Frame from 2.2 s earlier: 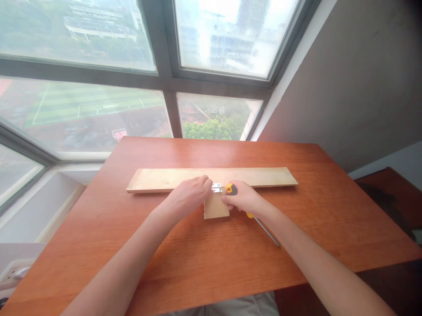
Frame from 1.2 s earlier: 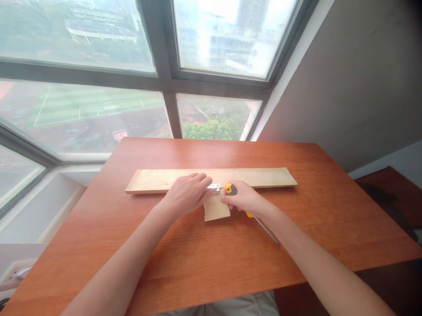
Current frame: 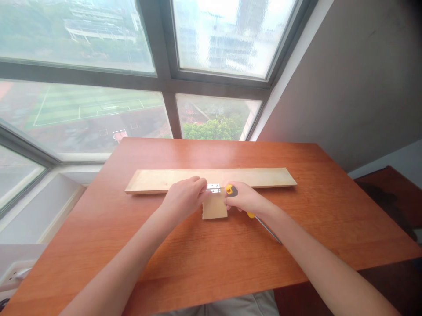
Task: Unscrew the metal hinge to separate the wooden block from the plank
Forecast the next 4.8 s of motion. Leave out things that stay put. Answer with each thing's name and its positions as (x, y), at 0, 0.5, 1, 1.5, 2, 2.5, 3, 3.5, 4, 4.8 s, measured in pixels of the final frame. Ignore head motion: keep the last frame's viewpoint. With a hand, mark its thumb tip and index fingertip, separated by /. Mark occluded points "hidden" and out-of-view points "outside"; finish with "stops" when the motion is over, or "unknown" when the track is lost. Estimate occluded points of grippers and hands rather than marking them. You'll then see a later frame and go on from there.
yellow and black screwdriver: (249, 212) (249, 214) (232, 180) (234, 185) (232, 185) (231, 183) (236, 183) (234, 182) (232, 186) (224, 179)
left hand: (205, 190)/(200, 195) (214, 206)/(210, 208) stops
right hand: (226, 204)/(227, 198) (223, 201)/(227, 199) (224, 184)/(224, 188) (207, 190)/(215, 193) (206, 191)/(211, 192) (210, 190)/(208, 193) (209, 187)/(215, 192) (212, 189)/(209, 191) (209, 191)/(206, 191) (220, 182)/(219, 186)

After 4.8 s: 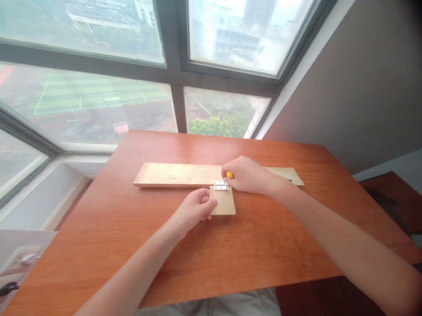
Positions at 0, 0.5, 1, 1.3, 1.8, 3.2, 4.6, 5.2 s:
yellow and black screwdriver: (232, 176) (232, 180) (253, 181) (253, 178) (232, 183) (239, 179) (234, 187) (234, 185)
right hand: (228, 178)/(227, 182) (226, 187)/(230, 190) (229, 187)/(232, 192) (235, 185)/(230, 191) (228, 189)/(231, 191) (237, 181)/(234, 185) (229, 187)/(234, 193) (226, 187)/(234, 192)

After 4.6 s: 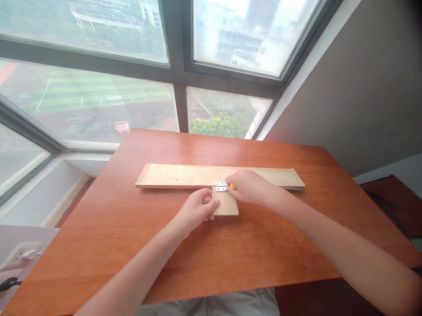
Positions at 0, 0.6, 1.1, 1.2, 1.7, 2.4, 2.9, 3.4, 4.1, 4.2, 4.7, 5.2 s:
yellow and black screwdriver: (235, 187) (235, 185) (237, 184) (237, 185) (240, 179) (226, 189) (222, 195) (245, 184) (275, 162) (272, 160) (240, 156) (233, 155)
small square wooden block: (226, 203) (226, 203) (226, 204) (226, 203) (225, 205) (204, 212) stops
left hand: (222, 201)/(219, 201) (224, 202)/(220, 202) (224, 203)/(219, 202) (224, 203)/(220, 202) (224, 205)/(221, 202) (195, 202)/(190, 206) (208, 211)/(207, 210) (204, 206)/(205, 206) (210, 189)/(209, 176) (210, 188)/(209, 174) (213, 186)/(209, 173) (212, 186)/(209, 172)
right hand: (230, 187)/(235, 193) (227, 187)/(235, 192) (227, 187)/(235, 191) (230, 186)/(235, 192) (235, 182)/(235, 184) (223, 195)/(220, 198) (221, 200)/(216, 203) (241, 187)/(238, 191) (267, 127)/(266, 130) (267, 124)/(266, 127) (245, 122)/(244, 127) (230, 123)/(232, 131)

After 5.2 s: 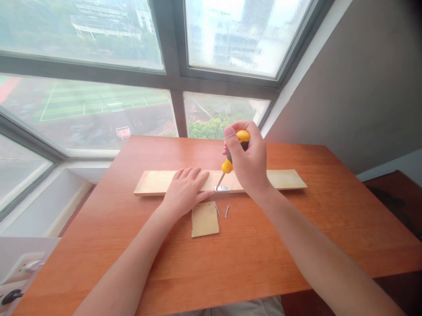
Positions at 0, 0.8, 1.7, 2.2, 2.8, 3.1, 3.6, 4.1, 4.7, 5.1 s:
right hand: (226, 129)/(229, 136) (236, 148)/(220, 142) (216, 145)/(226, 148) (213, 138)/(230, 141) (226, 149)/(219, 145) (223, 147)/(224, 142) (215, 139)/(234, 142) (222, 142)/(224, 142) (219, 143)/(229, 143) (230, 155)/(217, 147)

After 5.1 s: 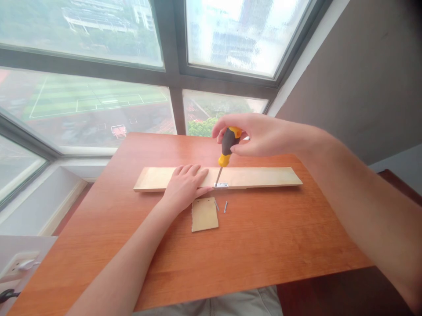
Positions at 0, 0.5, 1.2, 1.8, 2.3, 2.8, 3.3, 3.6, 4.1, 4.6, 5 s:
left hand: (213, 187)/(209, 173) (213, 187)/(208, 173) (212, 187)/(208, 173) (213, 188)/(208, 175) (213, 186)/(209, 173) (205, 176)/(213, 174) (208, 170)/(213, 169) (209, 172)/(211, 175) (207, 173)/(206, 177) (203, 192)/(206, 175) (206, 187)/(206, 171)
right hand: (230, 151)/(217, 143) (227, 149)/(225, 148) (217, 143)/(228, 141) (218, 144)/(219, 137) (221, 137)/(216, 129) (223, 134)/(225, 135) (214, 140)/(217, 125) (226, 136)/(227, 122) (229, 131)/(231, 117) (232, 137)/(226, 123) (222, 132)/(226, 120)

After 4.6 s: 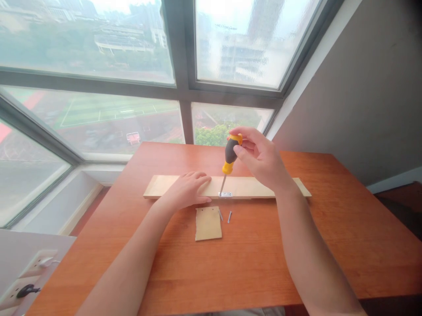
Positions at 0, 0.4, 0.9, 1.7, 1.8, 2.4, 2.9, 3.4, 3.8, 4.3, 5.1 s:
right hand: (236, 149)/(230, 137) (226, 144)/(230, 133) (231, 146)/(229, 134) (231, 147)/(230, 133) (234, 147)/(230, 128) (230, 151)/(231, 132) (232, 148)/(231, 132) (231, 149)/(233, 126) (233, 149)/(232, 131) (232, 148)/(231, 133) (234, 148)/(235, 126)

